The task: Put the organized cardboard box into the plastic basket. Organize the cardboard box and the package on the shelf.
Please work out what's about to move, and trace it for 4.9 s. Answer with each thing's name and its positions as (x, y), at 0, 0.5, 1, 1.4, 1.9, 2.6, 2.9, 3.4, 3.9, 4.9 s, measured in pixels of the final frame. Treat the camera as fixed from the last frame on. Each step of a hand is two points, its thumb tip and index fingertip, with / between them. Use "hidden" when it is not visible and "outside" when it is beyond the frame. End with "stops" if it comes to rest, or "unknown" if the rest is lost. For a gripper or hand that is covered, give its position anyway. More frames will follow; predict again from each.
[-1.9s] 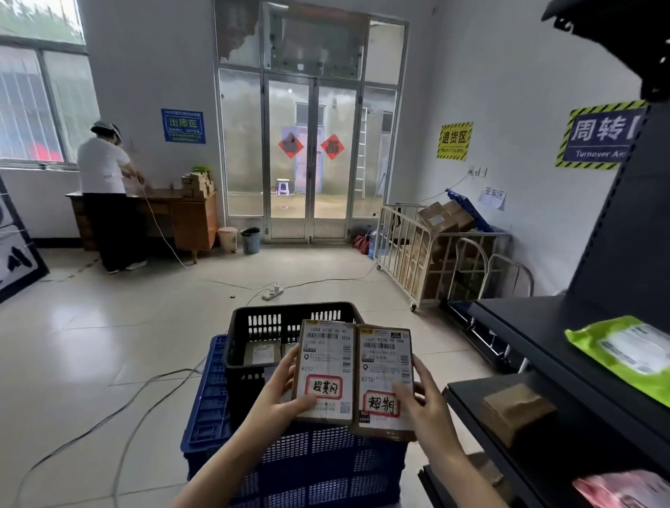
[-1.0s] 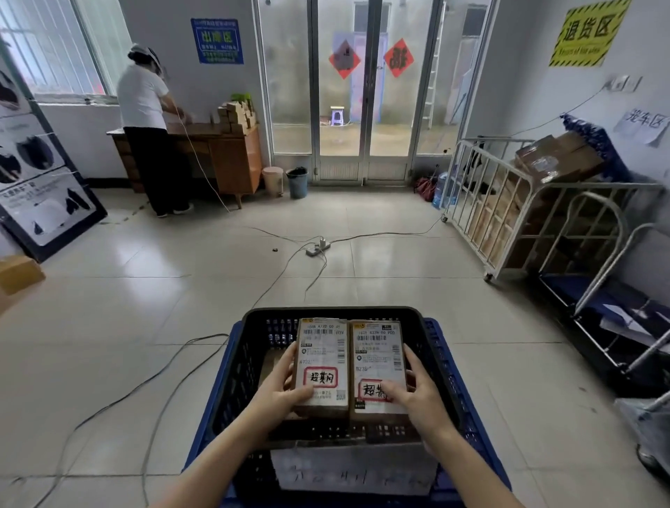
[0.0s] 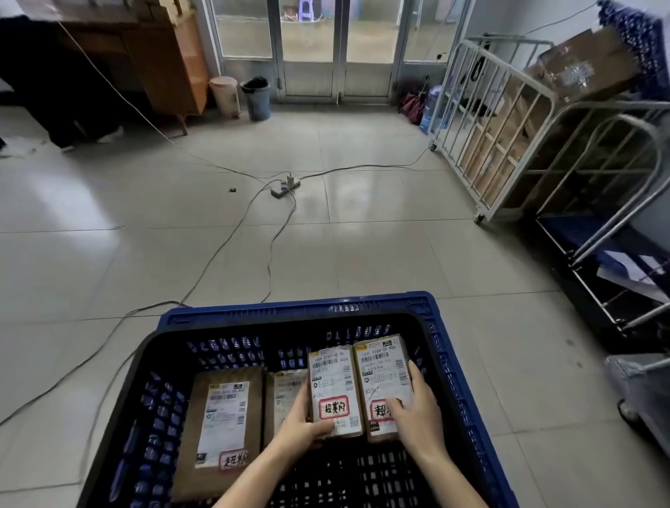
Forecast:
small white-labelled cardboard box with red sticker: (335, 392) (338, 398) (342, 402) (340, 404) (339, 401) (352, 405) (352, 405) (352, 405) (352, 405) hidden
small flat cardboard box with red sticker: (384, 384) (382, 396) (380, 400) (378, 403) (377, 403) (380, 403) (380, 403) (380, 403) hidden hidden
left hand: (330, 432)/(315, 380) (333, 425)/(323, 386) (334, 431)/(321, 388) (334, 436)/(321, 395) (329, 433)/(322, 389) (331, 434)/(321, 381) (315, 456)/(305, 390) outside unknown
right hand: (390, 397)/(402, 360) (384, 409)/(394, 378) (373, 415)/(400, 389) (371, 419)/(396, 391) (367, 433)/(382, 392) (368, 431)/(386, 383) (371, 461)/(398, 406) outside unknown

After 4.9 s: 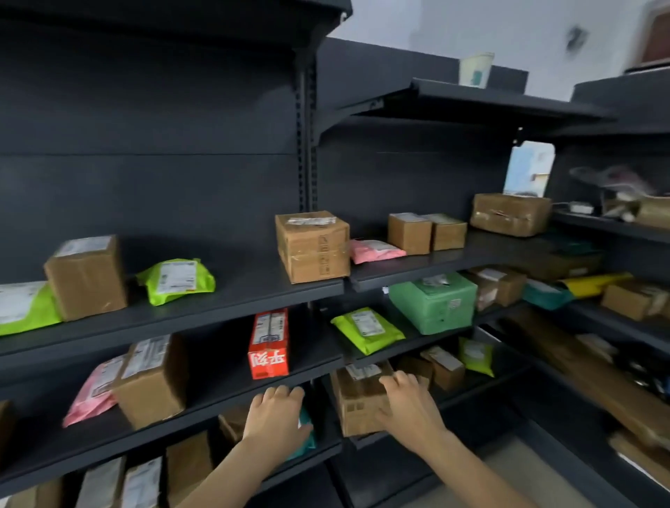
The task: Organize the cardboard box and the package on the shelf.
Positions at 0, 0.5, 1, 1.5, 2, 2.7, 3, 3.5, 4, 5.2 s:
left hand: (311, 418)/(303, 386) (382, 350)/(376, 333) (439, 326)/(431, 311) (516, 304)/(502, 290) (537, 284)/(524, 272) (530, 239)/(517, 225) (532, 220)/(517, 212) (526, 206)/(508, 195) (519, 228)/(513, 212) (534, 259)/(529, 244)
right hand: (373, 404)/(378, 375) (424, 352)/(433, 338) (478, 328)/(485, 315) (548, 304)/(547, 289) (563, 289)/(562, 278) (552, 232)/(553, 222) (549, 214)/(551, 205) (531, 214)/(531, 199) (531, 231)/(535, 212) (550, 246)/(546, 236)

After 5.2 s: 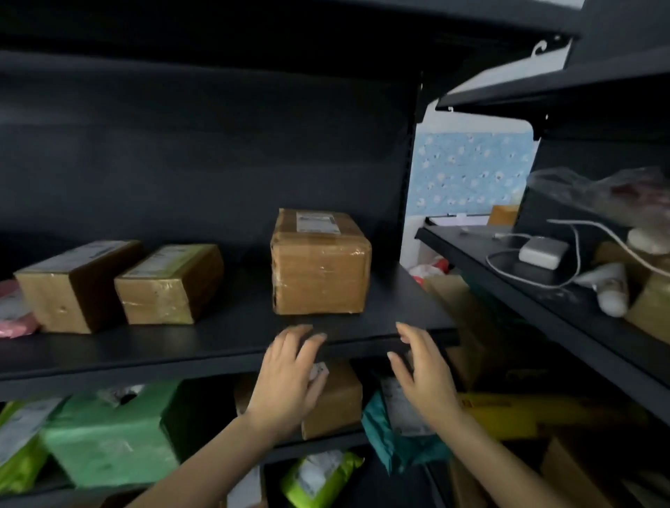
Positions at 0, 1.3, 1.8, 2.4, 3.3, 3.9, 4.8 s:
plain brown box with white label: (332, 398) (332, 398) (314, 395) (335, 414) (330, 407) (332, 397) (333, 395)
cardboard box with blue sticker: (245, 394) (245, 394) (245, 394) (245, 394) (245, 394) (243, 394) (264, 424)
teal mailer bag: (403, 424) (397, 412) (406, 405) stops
left hand: (324, 381)/(322, 343) (383, 451)/(376, 419) (299, 407)/(272, 389) (316, 444)/(308, 444) (320, 426)/(331, 393) (265, 396)/(226, 372) (249, 434)/(242, 442)
right hand: (388, 351)/(393, 323) (417, 444)/(417, 413) (339, 404)/(352, 369) (350, 450)/(365, 417) (343, 426)/(348, 378) (343, 402)/(340, 371) (347, 428)/(344, 395)

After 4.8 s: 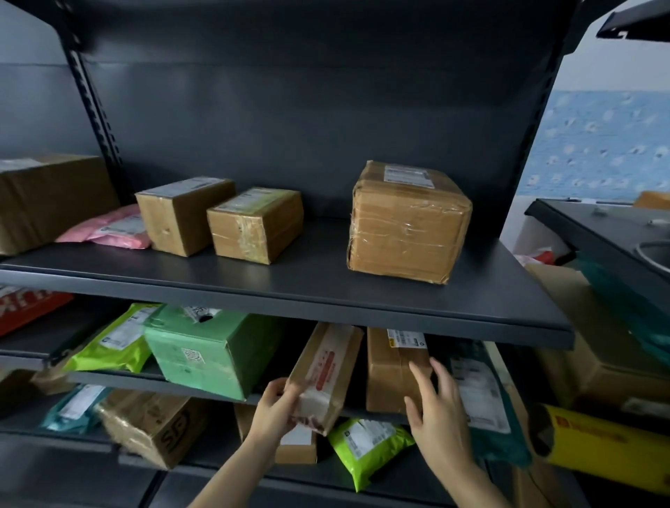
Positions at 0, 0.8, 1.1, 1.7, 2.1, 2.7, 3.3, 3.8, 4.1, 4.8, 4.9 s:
cardboard box with blue sticker: (325, 375) (333, 373) (328, 373) (331, 376) (313, 375) (294, 374) (318, 430) (315, 417) (314, 395) (316, 381) (316, 387)
green cardboard box: (213, 349) (213, 349) (213, 349) (213, 349) (213, 349) (206, 353) (205, 379) (201, 379) (204, 369) (198, 360) (152, 350)
left hand: (310, 380)/(302, 386) (325, 374)/(308, 367) (301, 383)/(305, 380) (299, 394)/(305, 384) (220, 362)/(219, 347) (167, 334)/(163, 327) (154, 418)/(152, 377) (161, 413)/(152, 372) (171, 383)/(158, 352) (161, 374)/(143, 352) (155, 384)/(140, 362)
right hand: (408, 404)/(410, 370) (402, 419)/(398, 376) (390, 399)/(386, 359) (343, 382)/(347, 393) (309, 387)/(333, 378) (283, 385)/(297, 375) (313, 458)/(326, 435) (313, 445)/(323, 426) (314, 417)/(321, 404) (314, 404)/(333, 391) (311, 416)/(327, 399)

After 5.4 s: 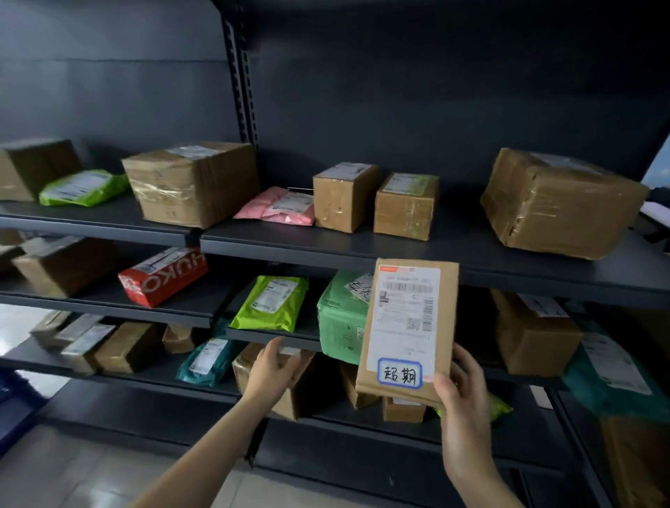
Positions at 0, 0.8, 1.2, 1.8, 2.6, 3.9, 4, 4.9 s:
cardboard box with blue sticker: (409, 330) (284, 328) (303, 330) (300, 335) (285, 336) (175, 292) (173, 294) (155, 306)
lime green mailer bag: (271, 303) (271, 303) (270, 300) (272, 299) (252, 306) (223, 299) stops
red box with blue sticker: (163, 274) (163, 274) (163, 274) (163, 274) (163, 274) (159, 287) (156, 286) (98, 297)
left hand: (297, 354)/(281, 335) (234, 325)/(232, 307) (266, 325)/(251, 325) (269, 323)/(269, 318) (217, 328)/(224, 328) (143, 274)/(150, 279) (142, 277)/(149, 279) (57, 315)/(96, 301)
right hand: (428, 374)/(445, 346) (291, 340)/(302, 337) (309, 342)/(319, 337) (306, 348)/(318, 341) (289, 348)/(305, 343) (182, 292)/(189, 292) (178, 298)/(185, 298) (156, 320)/(168, 312)

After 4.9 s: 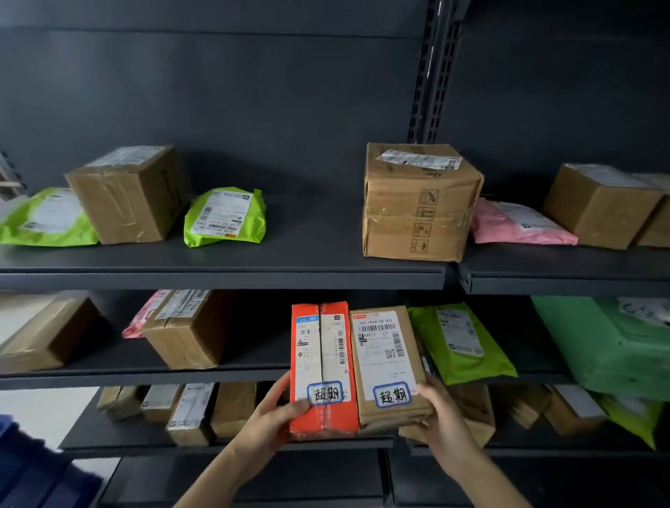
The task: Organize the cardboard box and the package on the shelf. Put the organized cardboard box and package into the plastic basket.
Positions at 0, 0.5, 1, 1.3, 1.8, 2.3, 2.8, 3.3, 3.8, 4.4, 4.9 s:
cardboard box with blue sticker: (388, 368) (357, 375) (246, 412) (112, 443) outside outside outside outside outside outside outside
red box with blue sticker: (322, 369) (275, 380) (148, 439) outside outside outside outside outside outside outside outside
left hand: (315, 412)/(307, 372) (265, 442)/(258, 388) (131, 507)/(118, 461) outside outside outside outside outside outside outside outside
right hand: (412, 389)/(409, 373) (384, 392)/(383, 376) (287, 402)/(281, 398) (177, 416)/(173, 413) outside outside outside outside outside outside outside

